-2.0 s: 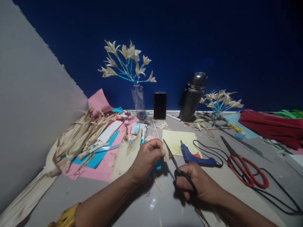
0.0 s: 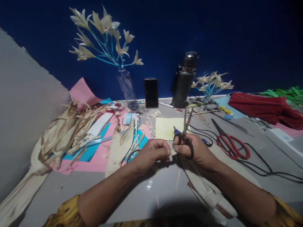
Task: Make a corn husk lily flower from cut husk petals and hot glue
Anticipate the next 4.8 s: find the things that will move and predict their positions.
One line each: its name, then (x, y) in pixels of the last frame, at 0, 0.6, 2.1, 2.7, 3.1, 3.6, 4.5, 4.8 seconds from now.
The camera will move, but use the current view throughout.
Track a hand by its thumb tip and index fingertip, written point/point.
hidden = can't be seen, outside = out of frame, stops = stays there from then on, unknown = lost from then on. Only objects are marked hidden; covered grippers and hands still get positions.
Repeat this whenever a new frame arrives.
small black-handled scissors: (184, 135) (168, 150) (170, 153) (169, 156) (169, 155) (171, 153) (169, 155) (169, 155)
small corn husk petal: (172, 152) (159, 139) (153, 135) (150, 133) (150, 133) (151, 133) (152, 135) (152, 135)
left hand: (173, 153)/(169, 155) (160, 136)/(156, 139) (156, 139)/(149, 137) (154, 141)/(149, 131) (153, 138)/(147, 130) stops
right hand: (173, 147)/(176, 146) (163, 156)/(167, 167) (169, 165)/(176, 170) (166, 170)/(177, 172) (166, 169)/(178, 172) (165, 167)/(176, 170) (164, 170)/(177, 171) (165, 170)/(177, 173)

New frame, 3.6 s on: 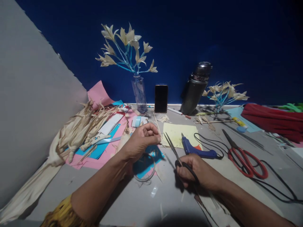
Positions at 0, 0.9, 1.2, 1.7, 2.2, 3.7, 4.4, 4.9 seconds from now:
small black-handled scissors: (179, 160) (177, 162) (177, 162) (177, 161) (177, 162) (192, 143) (194, 141) (197, 139)
small corn husk petal: (160, 137) (161, 140) (162, 140) (162, 140) (162, 141) (178, 156) (177, 151) (179, 146)
left hand: (163, 140)/(156, 134) (163, 141)/(158, 136) (163, 141)/(158, 136) (163, 142)/(157, 137) (163, 142)/(157, 137) (179, 155)/(174, 156) (174, 146)/(168, 149) (176, 147)/(174, 150)
right hand: (172, 174)/(184, 179) (171, 177)/(184, 181) (172, 177)/(184, 182) (172, 177)/(183, 180) (172, 177)/(184, 181) (177, 157)/(183, 155) (181, 153)/(185, 152) (183, 148)/(185, 150)

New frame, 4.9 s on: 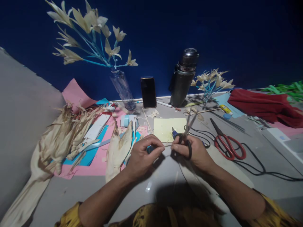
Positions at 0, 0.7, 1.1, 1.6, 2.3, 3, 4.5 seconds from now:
small black-handled scissors: (185, 136) (188, 135) (185, 136) (184, 137) (181, 143) stops
small corn husk petal: (168, 145) (169, 146) (169, 148) (167, 148) (169, 155) (168, 151) (170, 151)
left hand: (164, 147)/(163, 151) (164, 146)/(165, 150) (168, 153)/(167, 147) (167, 148)/(163, 149) (166, 154)/(164, 158) (163, 149)/(161, 152) (171, 154)/(167, 154)
right hand: (171, 147)/(174, 147) (174, 146)/(177, 143) (172, 147)/(176, 144) (170, 150)/(173, 146) (169, 160)/(174, 152) (170, 156)/(176, 150) (168, 152)/(173, 151)

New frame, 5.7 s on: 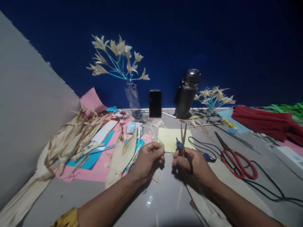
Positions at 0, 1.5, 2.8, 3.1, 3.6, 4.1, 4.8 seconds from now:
small black-handled scissors: (183, 149) (173, 167) (170, 169) (171, 170) (167, 171) (164, 162) (163, 165)
small corn husk petal: (162, 147) (168, 158) (167, 166) (169, 168) (164, 164) (142, 134) (156, 147)
left hand: (166, 149)/(160, 151) (174, 166)/(174, 161) (172, 176)/(172, 173) (173, 182)/(174, 177) (169, 177)/(172, 172) (144, 135)/(139, 134) (160, 149)/(155, 155)
right hand: (173, 158)/(175, 159) (164, 174)/(164, 172) (164, 184)/(170, 183) (166, 187)/(169, 185) (166, 180)/(166, 184) (170, 169)/(170, 170) (168, 169)/(166, 174)

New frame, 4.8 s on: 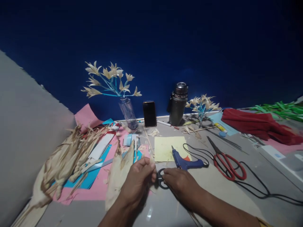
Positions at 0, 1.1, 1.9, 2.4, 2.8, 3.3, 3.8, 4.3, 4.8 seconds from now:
small black-handled scissors: (160, 178) (150, 183) stops
small corn husk petal: (152, 161) (162, 170) (156, 160) (158, 163) (156, 165) (156, 163) (141, 155) (123, 160) (116, 168)
left hand: (156, 163)/(152, 169) (162, 172)/(160, 176) (156, 166)/(153, 167) (158, 165)/(155, 167) (157, 164)/(152, 164) (156, 163)/(152, 167) (144, 157)/(140, 161) (126, 163)/(121, 166) (122, 174)/(116, 175)
right hand: (165, 180)/(164, 185) (164, 166)/(168, 171) (167, 161)/(168, 162) (158, 159)/(163, 164) (156, 163)/(158, 166) (155, 164)/(158, 168) (177, 151)/(178, 154) (184, 155)/(186, 161) (170, 163)/(170, 165)

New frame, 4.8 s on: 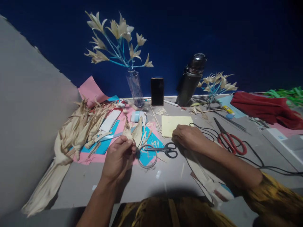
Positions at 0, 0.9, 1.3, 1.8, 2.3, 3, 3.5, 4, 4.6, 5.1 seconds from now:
small black-handled scissors: (163, 149) (179, 166) (178, 160) (191, 156) (204, 158) (203, 160) hidden hidden hidden hidden
small corn husk petal: (129, 137) (134, 161) hidden hidden hidden hidden hidden hidden hidden hidden
long narrow corn husk strip: hidden hidden hidden hidden (131, 115) (122, 116) (141, 130) (153, 142) (152, 143) hidden
left hand: (135, 141)/(129, 142) (137, 163)/(133, 165) (143, 162)/(144, 167) (144, 132)/(142, 135) (136, 125)/(135, 127) (125, 117)/(124, 120) (140, 128)/(136, 130) (153, 137)/(149, 139) (151, 138)/(146, 143) unknown
right hand: (177, 137)/(176, 139) (190, 166)/(192, 166) (187, 164)/(191, 167) (198, 161)/(205, 164) (214, 163)/(216, 163) (162, 124)/(161, 122) (141, 133)/(146, 134) (156, 136)/(157, 140) (157, 131)/(158, 133) (177, 124)/(179, 128)

